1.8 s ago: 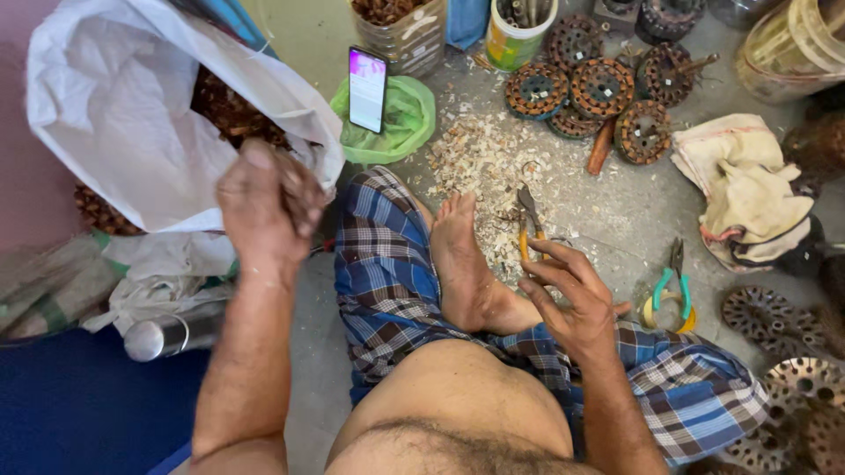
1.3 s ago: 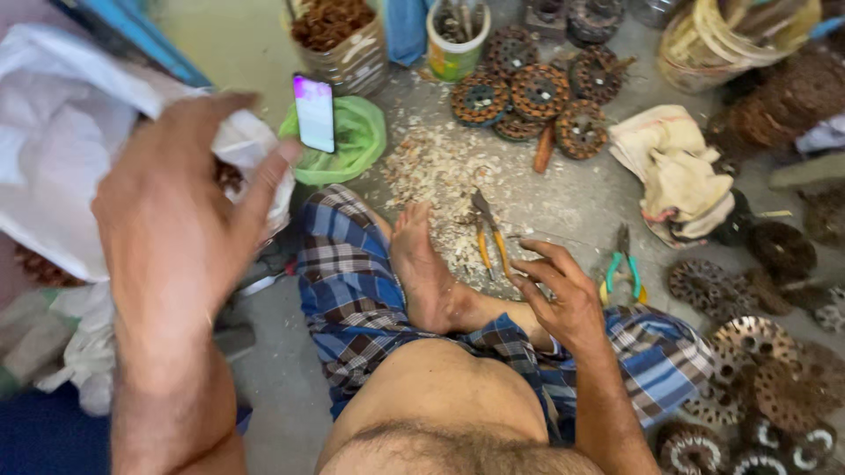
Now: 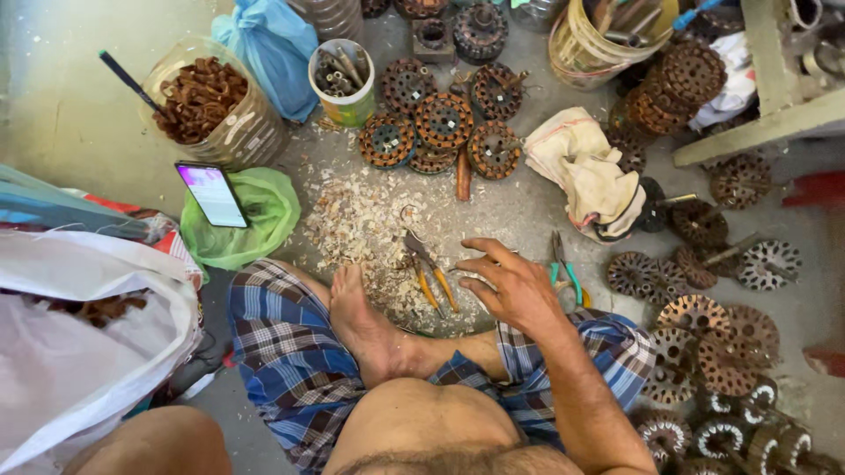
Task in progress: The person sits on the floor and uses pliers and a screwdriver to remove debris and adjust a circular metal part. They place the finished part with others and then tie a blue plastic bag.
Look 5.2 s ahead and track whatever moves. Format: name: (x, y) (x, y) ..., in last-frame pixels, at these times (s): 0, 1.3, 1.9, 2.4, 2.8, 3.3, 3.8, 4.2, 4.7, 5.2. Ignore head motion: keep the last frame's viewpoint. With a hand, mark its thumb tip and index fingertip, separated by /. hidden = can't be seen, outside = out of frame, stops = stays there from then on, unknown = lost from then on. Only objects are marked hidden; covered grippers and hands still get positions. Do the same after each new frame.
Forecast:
blue plastic bag: (271, 55) (236, 0) (277, 11) (350, 29) (479, 195) (512, 215) (516, 222) (513, 231) (506, 230) (502, 236)
left hand: (533, 308)/(580, 259) (336, 128)/(337, 127) (337, 131)/(338, 130) (350, 146)/(352, 149) (448, 210)/(449, 203) (504, 235)/(507, 217) (505, 242)/(500, 237) (491, 252)/(494, 237) (477, 259)/(487, 245) (477, 257)/(478, 251)
right hand: (465, 286)/(458, 267) outside unknown

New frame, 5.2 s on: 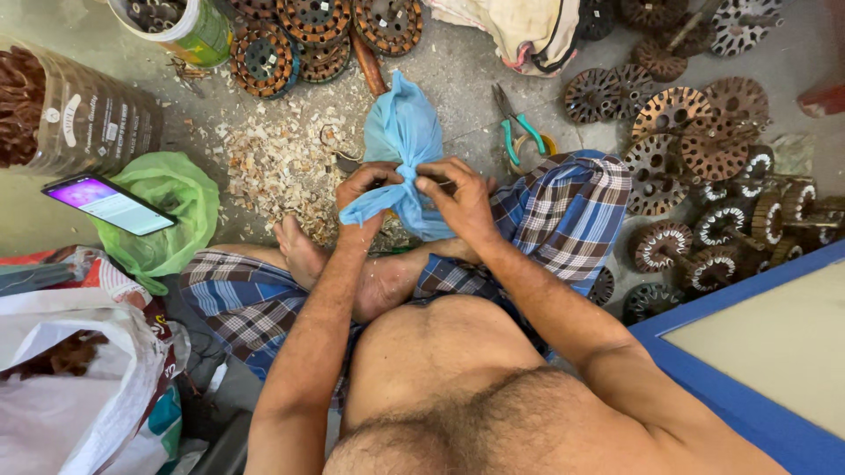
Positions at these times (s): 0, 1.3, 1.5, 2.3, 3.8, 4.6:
blue plastic bag: (405, 156) (401, 135) (401, 136) (395, 139) (402, 142) (394, 140)
left hand: (400, 183)/(396, 177) (395, 144)/(399, 149) (388, 142)/(394, 148) (395, 147)/(390, 152) (407, 163)/(400, 150) (400, 162)/(377, 144)
right hand: (420, 185)/(420, 172) (436, 115)/(449, 93) (417, 157)/(412, 131) (412, 147)/(403, 138) (433, 137)/(430, 133) (404, 166)/(405, 151)

